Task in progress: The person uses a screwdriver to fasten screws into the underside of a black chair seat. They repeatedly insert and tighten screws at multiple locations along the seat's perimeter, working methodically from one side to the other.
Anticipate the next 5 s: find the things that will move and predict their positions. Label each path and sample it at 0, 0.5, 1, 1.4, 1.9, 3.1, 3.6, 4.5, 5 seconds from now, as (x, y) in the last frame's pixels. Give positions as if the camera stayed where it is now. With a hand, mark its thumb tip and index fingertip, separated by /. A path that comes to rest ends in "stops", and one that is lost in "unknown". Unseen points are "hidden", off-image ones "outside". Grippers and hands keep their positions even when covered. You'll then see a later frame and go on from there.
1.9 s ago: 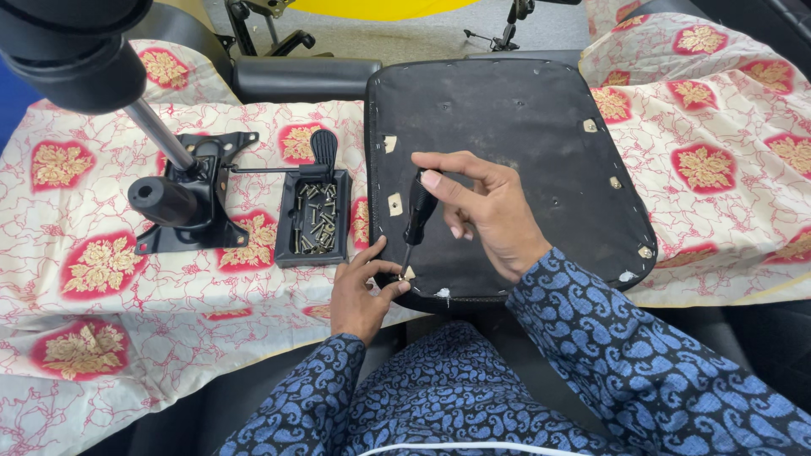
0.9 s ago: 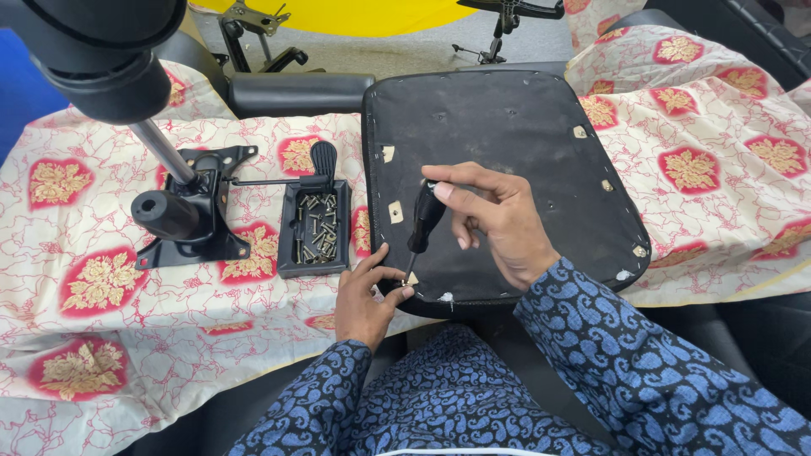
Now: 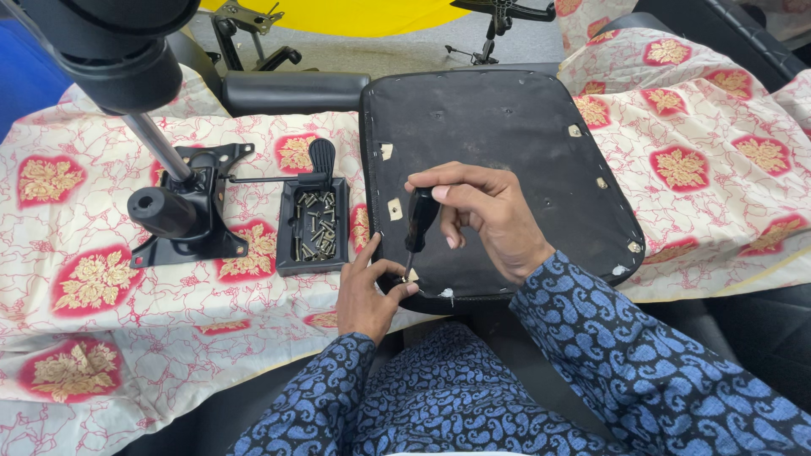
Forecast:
right hand: (441, 192)/(416, 183) (432, 192)/(417, 181) (434, 180)/(428, 172) (430, 178)/(421, 161) (437, 175)/(429, 166) (439, 183)/(422, 175) (437, 189)/(425, 173) (437, 181)/(426, 168) (442, 177)/(429, 167)

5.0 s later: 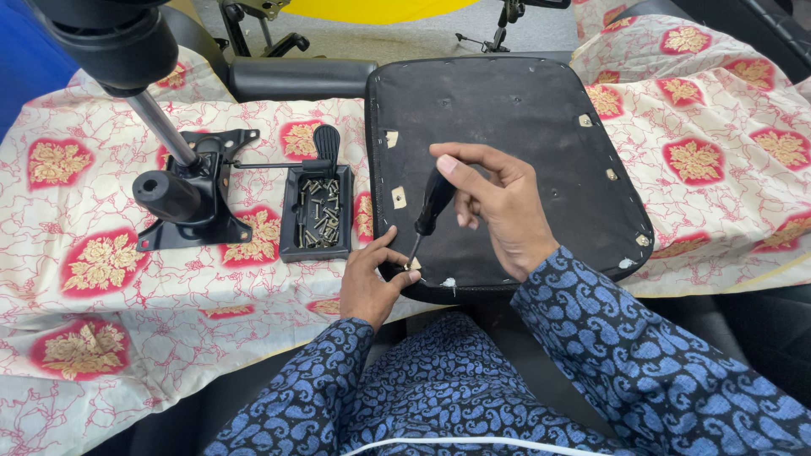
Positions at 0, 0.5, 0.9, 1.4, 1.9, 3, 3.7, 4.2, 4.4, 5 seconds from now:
black-handled screwdriver: (430, 214) (428, 215) (423, 216) (430, 217) (436, 217) (490, 186) stops
left hand: (416, 278)/(405, 268) (416, 279)/(405, 268) (417, 279)/(406, 268) (417, 279)/(406, 269) (417, 279)/(406, 268) (414, 280)/(404, 270) (411, 285)/(399, 261) (407, 285)/(394, 237) stops
right hand: (445, 164)/(432, 155) (450, 162)/(436, 156) (453, 163)/(432, 154) (462, 163)/(437, 150) (459, 167)/(447, 155) (471, 214)/(474, 201) (410, 278)/(394, 268) (400, 277)/(397, 265) (400, 276)/(399, 266) (410, 280)/(387, 266)

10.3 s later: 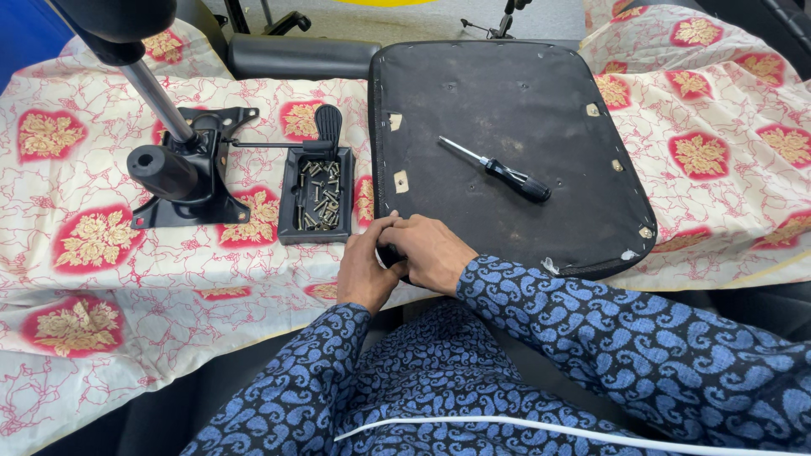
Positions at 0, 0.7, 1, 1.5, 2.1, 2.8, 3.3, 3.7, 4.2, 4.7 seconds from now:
right hand: (402, 267)/(383, 243) (404, 269)/(403, 257) (402, 271)/(392, 255) (406, 260)/(388, 249) (404, 260)/(393, 247) (403, 256)/(397, 245) (403, 259)/(394, 242) (405, 264)/(387, 251) stops

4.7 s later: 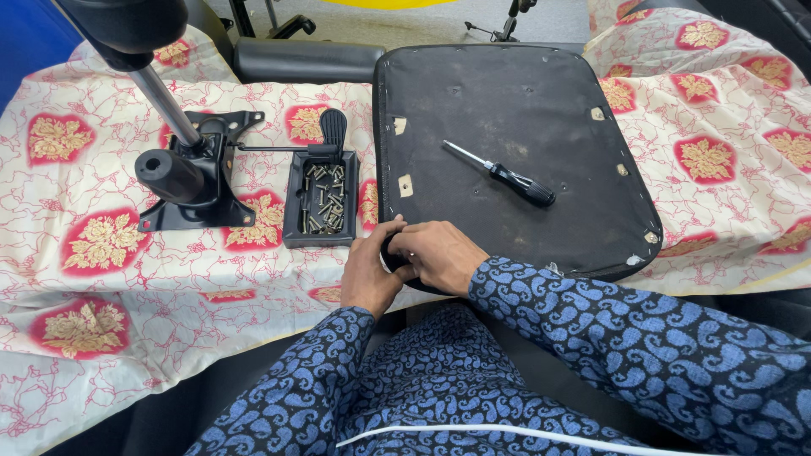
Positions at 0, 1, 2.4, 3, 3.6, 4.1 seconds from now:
black-handled screwdriver: (501, 172) (501, 172) (508, 186) (510, 184) (510, 181) (516, 179)
left hand: (415, 274)/(402, 225) (418, 272)/(393, 227) (413, 214)/(403, 213) (413, 223)/(420, 196) (418, 216)/(419, 195) (422, 213)/(424, 194)
right hand: (410, 269)/(395, 253) (376, 203)/(368, 189) (521, 216)/(525, 189) (511, 218)/(523, 196) (512, 213)/(520, 188) (518, 210)/(527, 186)

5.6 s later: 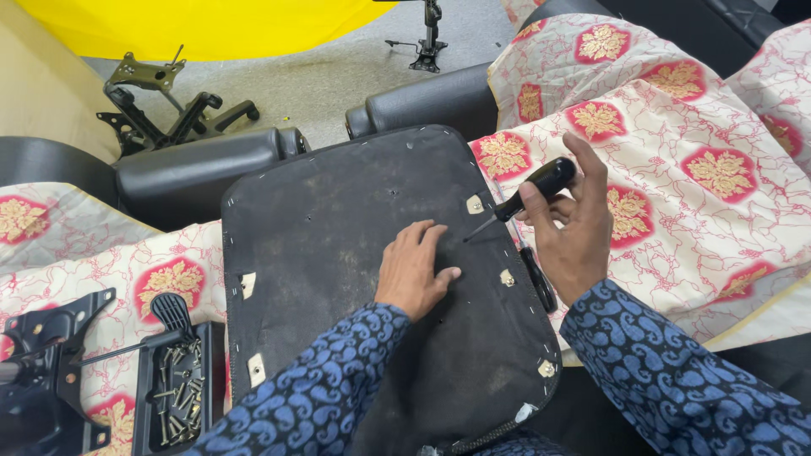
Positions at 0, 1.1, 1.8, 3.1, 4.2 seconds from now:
black-handled screwdriver: (517, 203) (513, 155) (510, 150) stops
left hand: (455, 274)/(440, 226) (476, 271)/(479, 192) unknown
right hand: (528, 190)/(571, 140) (514, 136)/(529, 102) (527, 102)/(532, 86) (544, 117)/(535, 99) (537, 115)/(527, 94)

